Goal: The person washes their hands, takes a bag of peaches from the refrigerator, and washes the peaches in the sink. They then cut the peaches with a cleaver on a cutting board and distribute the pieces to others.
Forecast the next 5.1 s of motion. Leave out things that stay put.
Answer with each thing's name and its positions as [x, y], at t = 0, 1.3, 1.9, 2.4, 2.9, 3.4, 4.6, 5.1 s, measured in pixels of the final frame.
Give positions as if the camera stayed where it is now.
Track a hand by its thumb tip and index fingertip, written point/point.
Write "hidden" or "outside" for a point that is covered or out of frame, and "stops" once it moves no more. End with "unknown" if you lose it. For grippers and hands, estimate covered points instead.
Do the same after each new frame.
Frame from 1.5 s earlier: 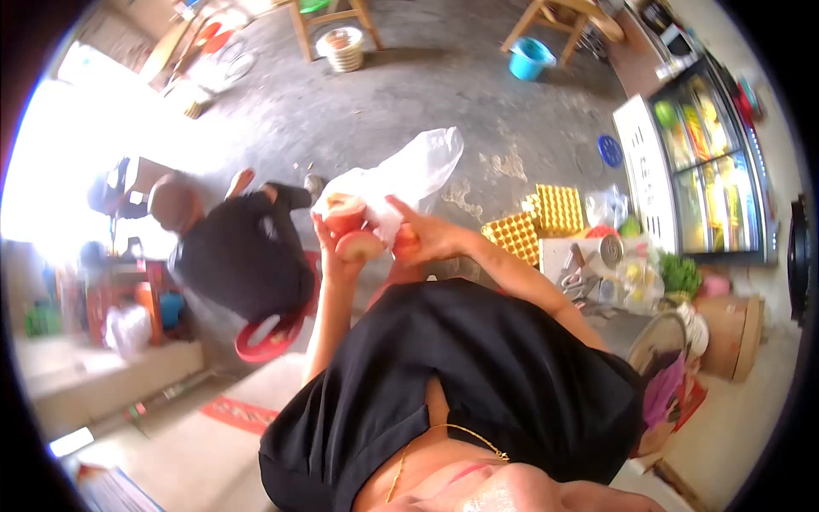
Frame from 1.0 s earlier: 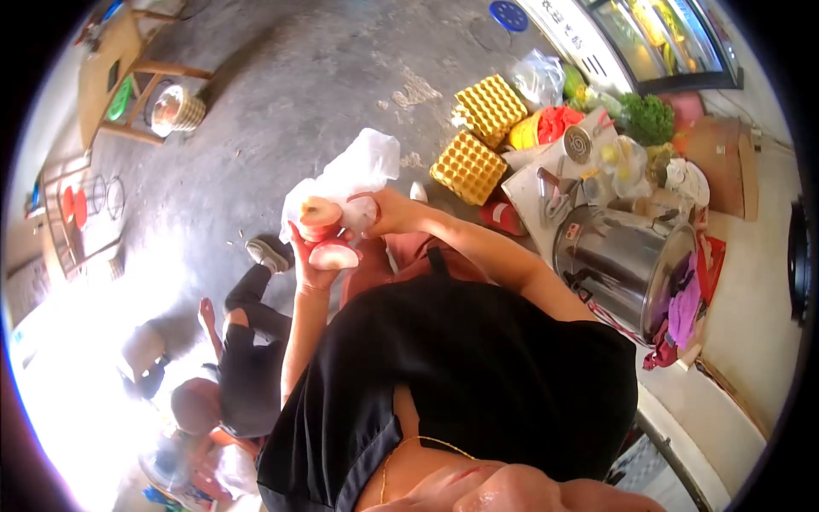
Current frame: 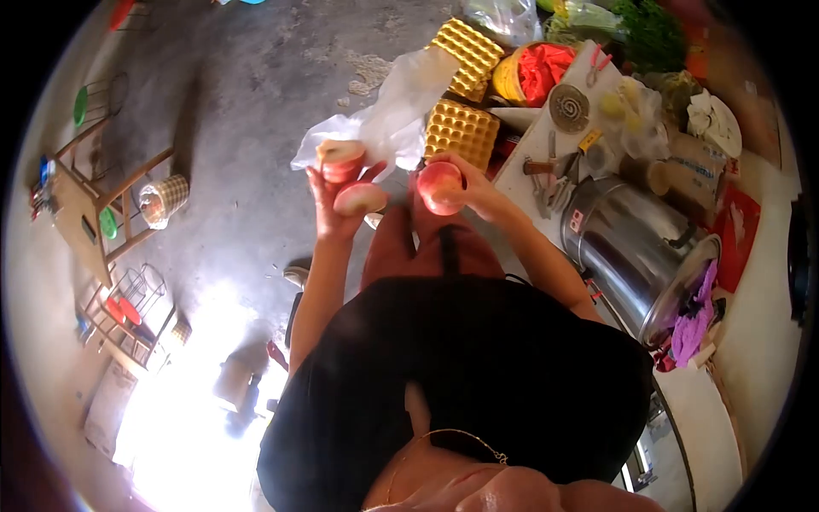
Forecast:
translucent white plastic bag: [390, 113] [531, 56] [524, 60] [537, 61] [518, 95] stops
whole red peach: [440, 186] [527, 88] [535, 89] [474, 149] [379, 251] [288, 356] [184, 355] [183, 366]
large cut peach with pit: [340, 159] [337, 223] [327, 221] [327, 240] [278, 265] [284, 383] [328, 363] hidden
round peach slice: [361, 198] [320, 189] [311, 187] [304, 208] [278, 298] [284, 405] [307, 387] [308, 398]
left hand: [296, 174]/[346, 148] [297, 204]/[343, 193] [287, 208]/[336, 194] [285, 232]/[329, 210] [264, 289]/[280, 249] [288, 397]/[273, 378] [346, 368]/[337, 363] [341, 371]/[340, 364]
right hand: [439, 193]/[434, 160] [534, 89]/[542, 86] [528, 93]/[540, 92] [518, 95]/[523, 89] [446, 111]/[423, 93] [292, 367]/[274, 355] [185, 367]/[182, 356] [186, 374]/[189, 371]

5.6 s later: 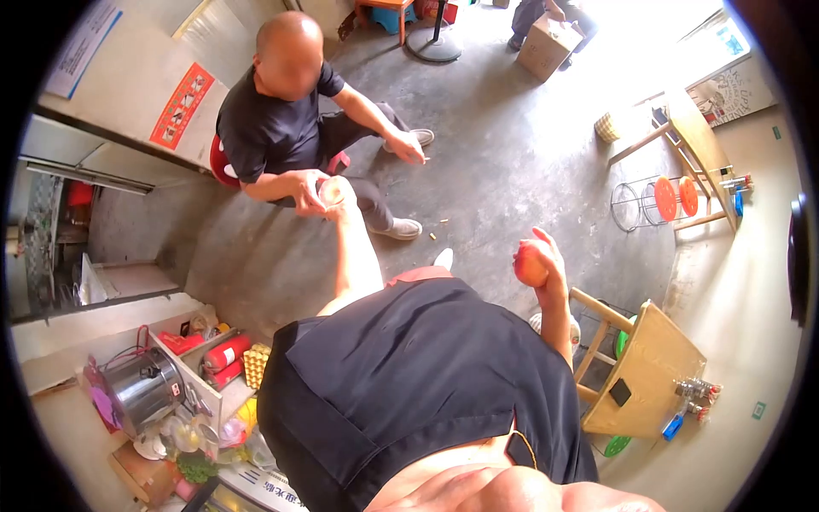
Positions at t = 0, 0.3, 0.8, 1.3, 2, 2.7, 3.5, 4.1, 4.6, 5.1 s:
whole red peach: [531, 264] [604, 187] [659, 96] [641, 35] [610, 8] [597, 6] [605, 1] outside [591, 1] [591, 1]
large cut peach with pit: hidden hidden [383, 174] [415, 148] [435, 122] [486, 75] [576, 4] [578, 8] [594, 3] [613, 17]
round peach slice: [333, 191] [360, 180] hidden hidden hidden [471, 81] stops
left hand: [327, 207]/[317, 210] [370, 189]/[353, 190] [388, 161]/[370, 163] [414, 133]/[407, 133] [424, 103]/[424, 113] [477, 75]/[474, 69] [582, 2]/[565, 2] [590, 10]/[563, 4] [609, 9]/outside [628, 22]/[592, 7]
right hand: [539, 249]/[535, 226] [603, 189]/[587, 185] [632, 114]/[619, 109] [625, 52]/[616, 53] [602, 22]/[593, 24] [593, 27]/[581, 23] [588, 19]/[580, 21] [576, 3]/[565, 1] [576, 38]/[568, 32] [627, 31]/outside

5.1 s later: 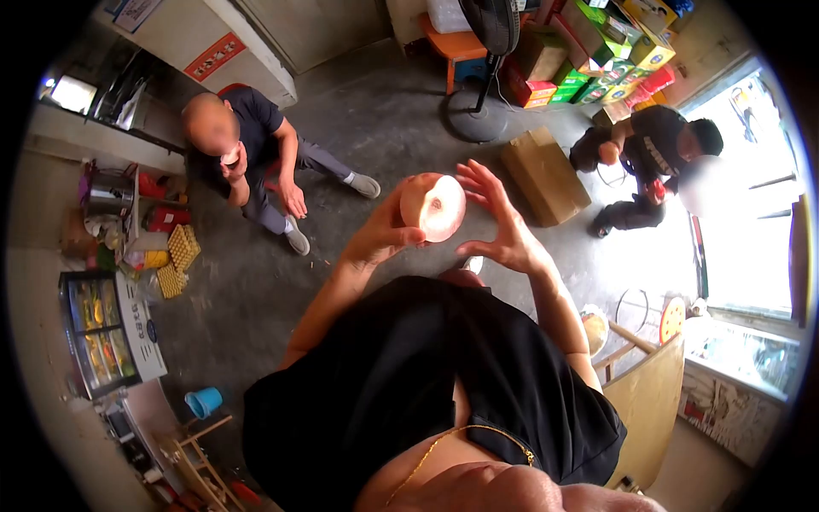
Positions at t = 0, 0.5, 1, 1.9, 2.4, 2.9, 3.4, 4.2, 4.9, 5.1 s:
large cut peach with pit: [433, 206] [385, 271] [427, 333] [474, 382] [425, 360] [389, 421] [304, 498] [372, 446] [421, 341] [408, 336]
left hand: [424, 232]/[433, 169] [387, 302]/[393, 239] [415, 349]/[435, 300] [410, 314]/[409, 303] [298, 225]/[301, 241] [371, 277]/[374, 280] [370, 281]/[373, 284] [368, 280]/[371, 282] [411, 359]/[435, 337] [396, 356]/[426, 326]
right hand: [458, 248]/[473, 159] [389, 301]/[411, 243] [430, 350]/[438, 298] [503, 402]/[467, 358] [413, 381]/[435, 338] [405, 458]/[388, 363] outside/[274, 458] [429, 468]/[364, 391] [408, 350]/[446, 342] [399, 348]/[437, 339]

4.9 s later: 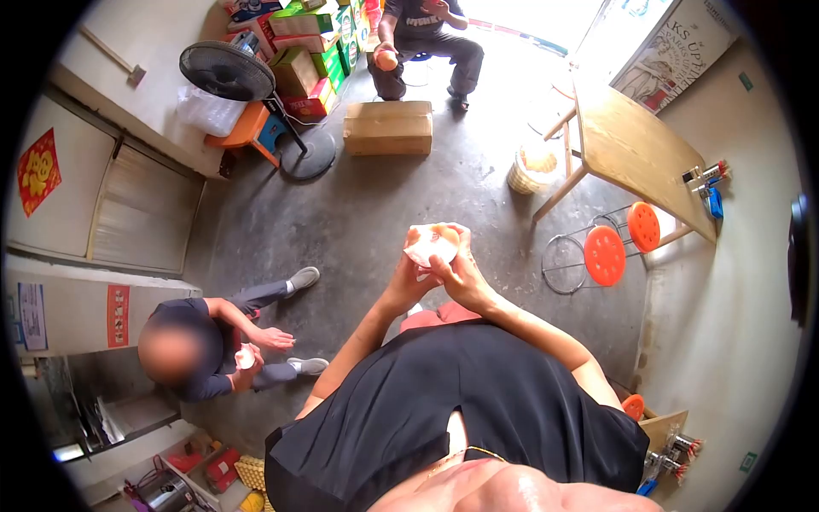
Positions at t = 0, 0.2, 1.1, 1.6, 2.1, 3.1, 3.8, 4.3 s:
large cut peach with pit: [431, 246] [419, 253] [361, 265] [384, 256] [410, 250] [465, 380] [500, 302] [542, 237]
left hand: [445, 267]/[436, 234] [431, 272]/[421, 235] [360, 279]/[359, 243] [386, 269]/[386, 236] [404, 274]/[407, 242] [461, 388]/[472, 368] [500, 297]/[510, 303] [548, 234]/[547, 240]
right hand: [429, 253]/[444, 224] [424, 263]/[437, 232] [481, 278]/[484, 263] [539, 248]/[541, 235] [519, 328]/[521, 324] [439, 460]/[435, 457] [484, 421]/[483, 422] [568, 309]/[562, 310]

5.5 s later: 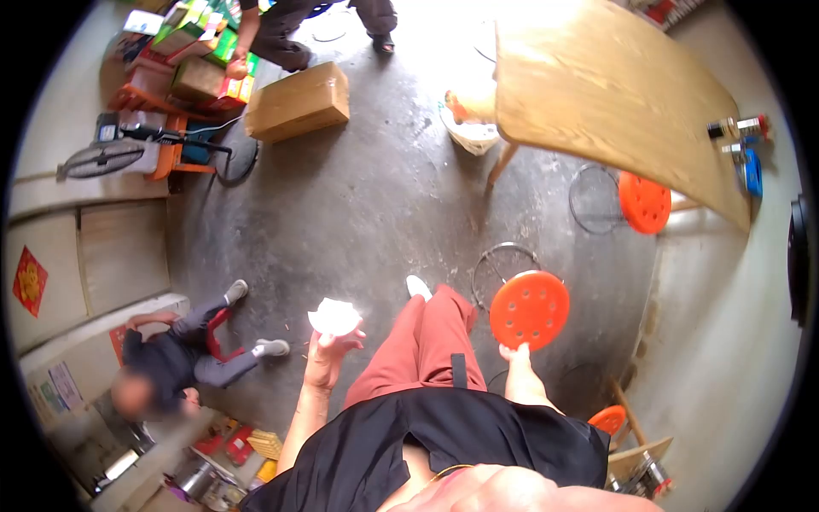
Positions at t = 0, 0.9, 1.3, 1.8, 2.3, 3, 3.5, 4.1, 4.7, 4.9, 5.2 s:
large cut peach with pit: [334, 317] [411, 256] [397, 285] [430, 312] [436, 323] [445, 315] [448, 299] [429, 281] [411, 275] stops
orange stool with metal legs: [529, 310] [492, 296] stops
left hand: [330, 330]/[345, 306] [386, 264]/[378, 253] [399, 302]/[379, 292] [452, 333]/[422, 318] [453, 320]/[420, 317] [456, 311]/[421, 311] [464, 303]/[432, 302] [439, 292]/[422, 286] [419, 286]/[403, 282] [408, 300]/[402, 287] [409, 294]/[406, 286]
right hand: [531, 327]/[517, 324] [423, 241]/[423, 251] [389, 271]/[385, 273] [428, 292]/[418, 288] [438, 306]/[432, 304] [468, 334]/[431, 300] [465, 319]/[437, 289] [437, 294]/[420, 274] [415, 287]/[404, 266] [414, 267]/[404, 271] [415, 285]/[401, 262]

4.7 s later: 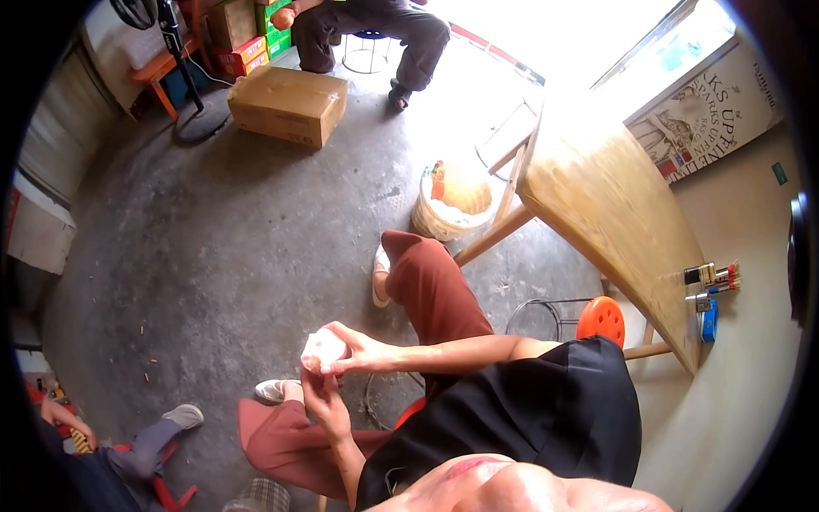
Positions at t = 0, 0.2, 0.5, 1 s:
left hand: [329, 370]/[307, 354] [310, 383]/[306, 361] [307, 374]/[305, 362] [321, 379]/[304, 344]
right hand: [328, 369]/[319, 335] [343, 339]/[319, 340] [330, 365]/[318, 326] [327, 377]/[310, 337]

